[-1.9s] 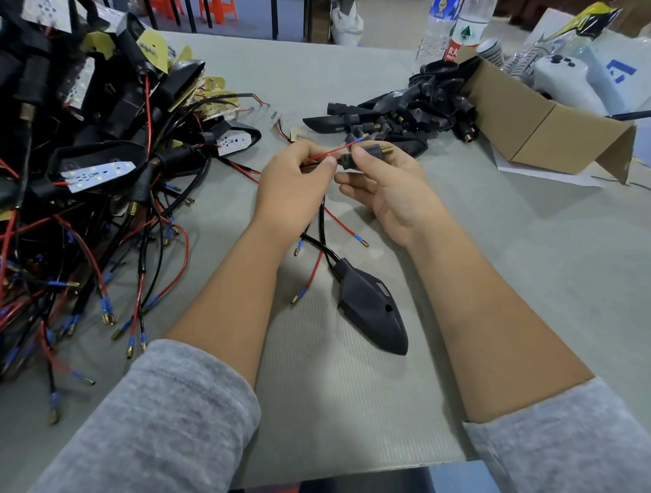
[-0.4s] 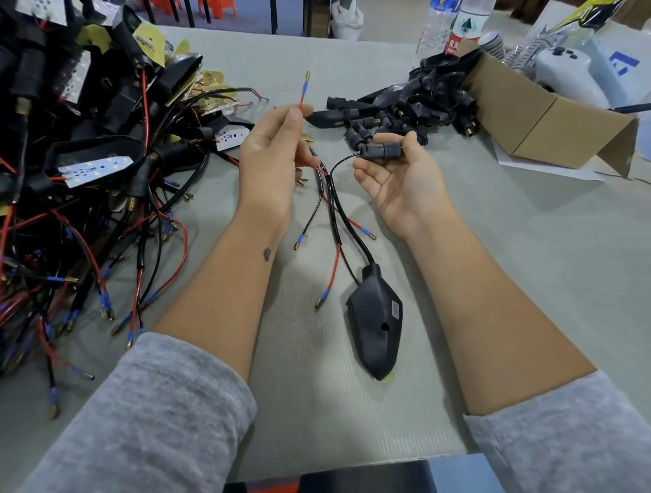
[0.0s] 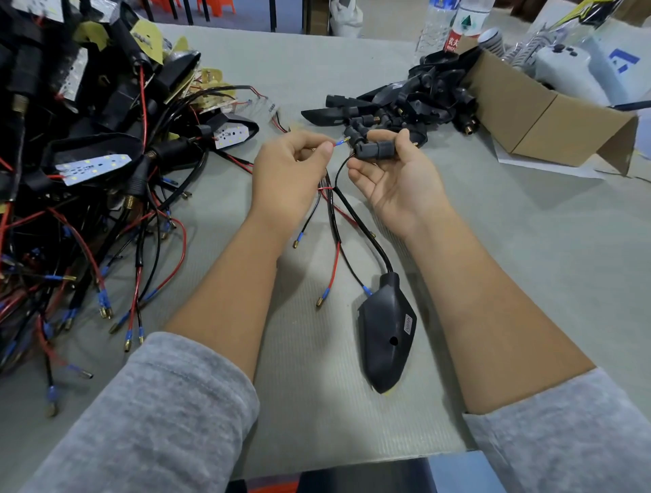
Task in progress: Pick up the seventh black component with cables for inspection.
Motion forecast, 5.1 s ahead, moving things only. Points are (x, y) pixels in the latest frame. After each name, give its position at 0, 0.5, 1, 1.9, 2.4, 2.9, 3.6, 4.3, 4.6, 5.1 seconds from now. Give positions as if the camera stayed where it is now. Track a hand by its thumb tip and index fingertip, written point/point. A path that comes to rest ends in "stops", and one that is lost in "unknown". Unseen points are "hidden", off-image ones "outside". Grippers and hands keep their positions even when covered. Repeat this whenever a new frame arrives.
black turn signal housing with LED board and cable: (387, 333) (387, 334) (386, 333) (386, 333) (387, 333) (388, 334) (386, 333) (374, 325) (369, 320) (368, 320)
black mounting stem with brass thread: (375, 149) (377, 150) (368, 152) (358, 149) (361, 146) (364, 143) (375, 134) (380, 139) (375, 142) (370, 149)
left hand: (325, 145)/(336, 142) (335, 151)/(339, 151) (336, 156)/(340, 156) (336, 148)/(341, 151) (335, 147)/(339, 148) (340, 150)/(342, 152) (347, 160)/(351, 163) (353, 166)/(347, 165) (347, 165)/(349, 157) (350, 169)/(351, 166)
right hand: (400, 133)/(367, 139) (400, 133)/(367, 139) (390, 127)/(358, 141) (355, 139)/(352, 142) (356, 137)/(353, 138) (360, 132)/(354, 135) (373, 125)/(368, 128) (377, 127)/(376, 131) (371, 131)/(369, 133) (363, 136)/(366, 146)

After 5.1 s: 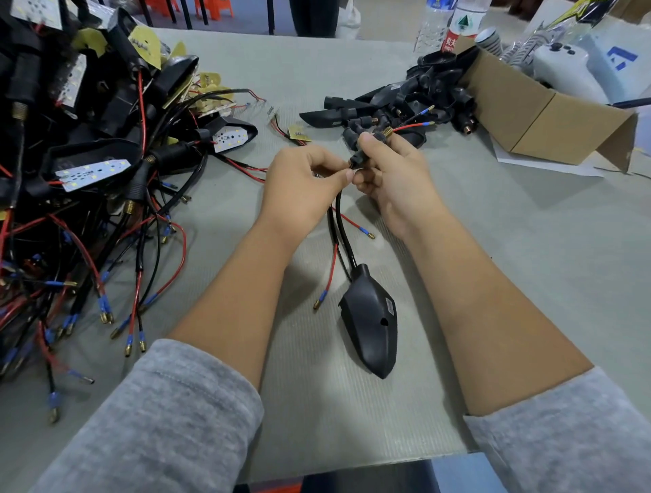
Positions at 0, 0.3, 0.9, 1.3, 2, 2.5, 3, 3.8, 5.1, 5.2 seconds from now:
black turn signal housing with LED board and cable: (369, 321) (367, 322) (365, 307) (380, 303) (389, 270) (366, 252) (348, 233) (342, 224) (321, 157) (321, 156)
black mounting stem with brass thread: (368, 150) (367, 151) (372, 152) (371, 154) (369, 151) (373, 150) (378, 141) (374, 152) (389, 134) (390, 134)
left hand: (348, 171)/(349, 167) (353, 172)/(352, 170) (357, 182)/(358, 194) (362, 172)/(366, 182) (359, 167)/(363, 189) (362, 171)/(368, 197) (354, 173)/(368, 192) (355, 167)/(370, 188) (319, 136)/(307, 155) (319, 136)/(299, 151)
right hand: (361, 138)/(364, 147) (353, 140)/(361, 153) (365, 136)/(366, 147) (358, 149)/(359, 152) (358, 139)/(355, 145) (368, 133)/(360, 145) (376, 127)/(366, 134) (367, 136)/(364, 147) (342, 153)/(370, 131) (344, 153)/(368, 129)

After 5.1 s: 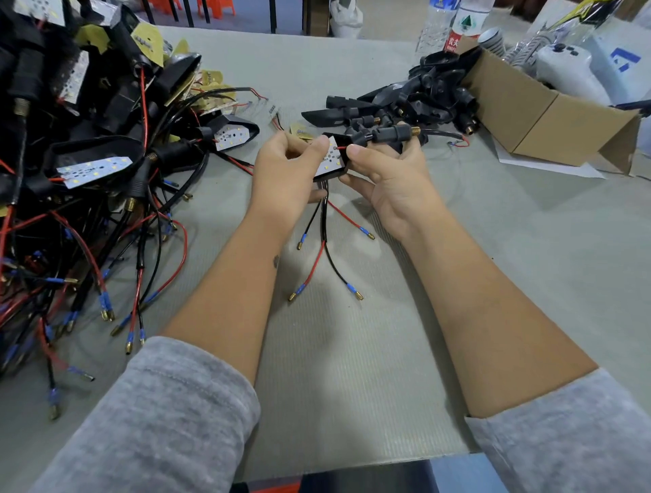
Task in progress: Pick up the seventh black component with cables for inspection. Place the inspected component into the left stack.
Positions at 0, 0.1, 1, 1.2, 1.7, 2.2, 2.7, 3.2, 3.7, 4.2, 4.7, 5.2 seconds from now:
black turn signal housing with LED board and cable: (323, 157) (323, 155) (287, 140) (287, 138) (288, 137) (281, 139) (267, 132) outside outside outside (93, 11) (93, 11)
black mounting stem with brass thread: (392, 133) (392, 134) (367, 143) (366, 141) (359, 138) (351, 145) (339, 139) (250, 84) (195, 91) (139, 99) (80, 107) (80, 107)
red and black cable with white LED board: (324, 205) (324, 205) (324, 205) (324, 205) (324, 205) (324, 205) (324, 205) (324, 205) (324, 205) (329, 200) (333, 195) (340, 182)
left hand: (321, 135)/(309, 154) (321, 135)/(301, 149) (269, 121)/(273, 136) (265, 133)/(272, 137) (265, 126)/(277, 130) (261, 134)/(272, 134) (293, 149)/(308, 154) (230, 62)/(244, 60) outside outside (321, 169)/(336, 164) (313, 164)/(329, 153)
right hand: (345, 153)/(372, 130) (347, 153)/(370, 128) (401, 132)/(400, 141) (404, 131)/(400, 140) (409, 134)/(402, 139) (394, 144)/(395, 142) (397, 136)/(393, 129) (282, 122)/(265, 112) outside (200, 139)/(192, 140) (329, 186)/(330, 181) (328, 168)/(340, 149)

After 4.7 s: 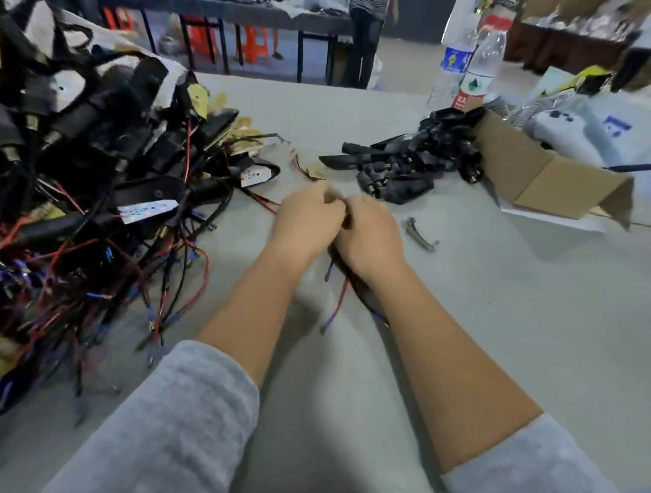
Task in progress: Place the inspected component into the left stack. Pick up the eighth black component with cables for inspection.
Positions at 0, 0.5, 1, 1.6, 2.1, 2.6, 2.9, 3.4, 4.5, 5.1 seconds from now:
red and black cable with white LED board: (342, 232) (349, 221) (387, 181) (393, 187) (406, 184) (448, 187) (423, 187) (423, 184) (443, 203) (434, 197)
black pointed plastic housing shell: (407, 189) (407, 189) (407, 189) (407, 189) (407, 189) (407, 189) (404, 186) (371, 235) (326, 203) (285, 181)
left hand: (332, 208)/(346, 204) (325, 203)/(340, 194) (340, 189)/(358, 185) (351, 204)/(347, 221) (352, 206)/(351, 214) (297, 188)/(320, 160) (290, 204)/(319, 158) (296, 202)/(314, 177) (326, 193)/(323, 177) (276, 183)/(280, 169)
right hand: (339, 223)/(340, 219) (339, 207)/(350, 191) (379, 183)/(379, 183) (406, 173)/(401, 179) (396, 178)/(389, 180) (423, 180)/(411, 193) (386, 184)/(373, 196) (393, 186)/(376, 201) (406, 185)/(390, 189) (391, 179)/(386, 180)

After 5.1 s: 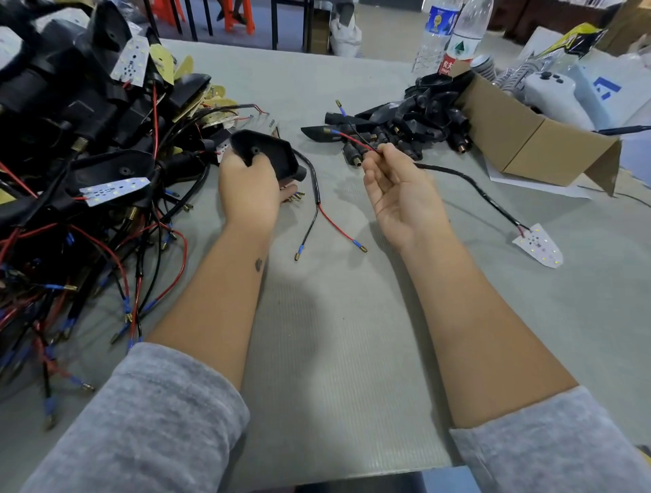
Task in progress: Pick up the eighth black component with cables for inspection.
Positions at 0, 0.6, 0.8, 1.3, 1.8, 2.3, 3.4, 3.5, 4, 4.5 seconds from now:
red and black cable with white LED board: (427, 167) (423, 170) (442, 177) (415, 165) (415, 162) (413, 152) (407, 153) (407, 151) (411, 158) (396, 162)
black pointed plastic housing shell: (267, 156) (271, 156) (273, 152) (291, 141) (327, 174) (281, 156) (339, 165) (344, 160) (343, 163) (339, 171)
left hand: (258, 158)/(260, 143) (268, 163)/(270, 146) (274, 156)/(279, 147) (287, 135)/(297, 127) (325, 164)/(336, 177) (272, 150)/(287, 156) (329, 170)/(317, 155) (328, 167)/(323, 155) (325, 160)/(326, 141) (310, 145)/(326, 143)
right hand: (381, 149)/(376, 150) (359, 166)/(364, 144) (379, 164)/(367, 135) (370, 165)/(361, 162) (357, 162)/(348, 159) (357, 166)/(350, 165) (342, 173)/(346, 165) (346, 166)/(343, 162) (365, 152)/(356, 154) (351, 156)/(344, 153)

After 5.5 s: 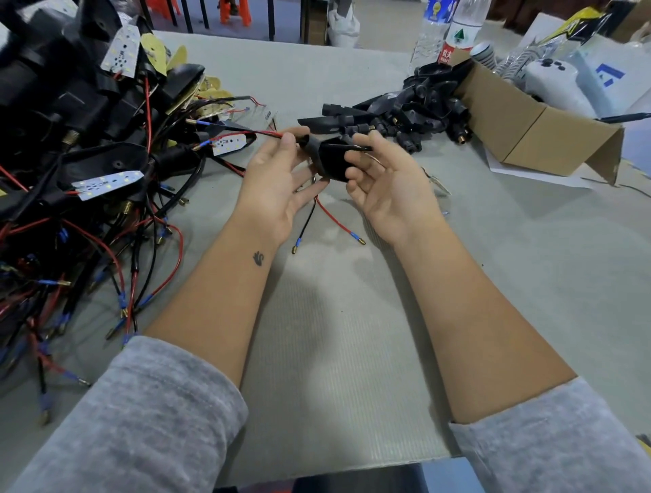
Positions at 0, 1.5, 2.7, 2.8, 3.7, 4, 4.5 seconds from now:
red and black cable with white LED board: (325, 144) (268, 148) (255, 132) (255, 135) (245, 132) (242, 128) (231, 106)
black pointed plastic housing shell: (336, 159) (310, 153) (344, 171) (343, 172) (337, 171) (338, 168) (324, 187)
left hand: (288, 136)/(309, 133) (261, 141)/(274, 133) (310, 148)/(330, 147) (314, 151)/(334, 148) (298, 148)/(319, 146) (295, 141)/(315, 140) (297, 139)/(317, 152)
right hand: (365, 138)/(353, 143) (395, 124)/(383, 143) (337, 165)/(344, 167) (339, 165)/(346, 169) (341, 169)/(341, 163) (339, 169)/(342, 160) (328, 178)/(339, 195)

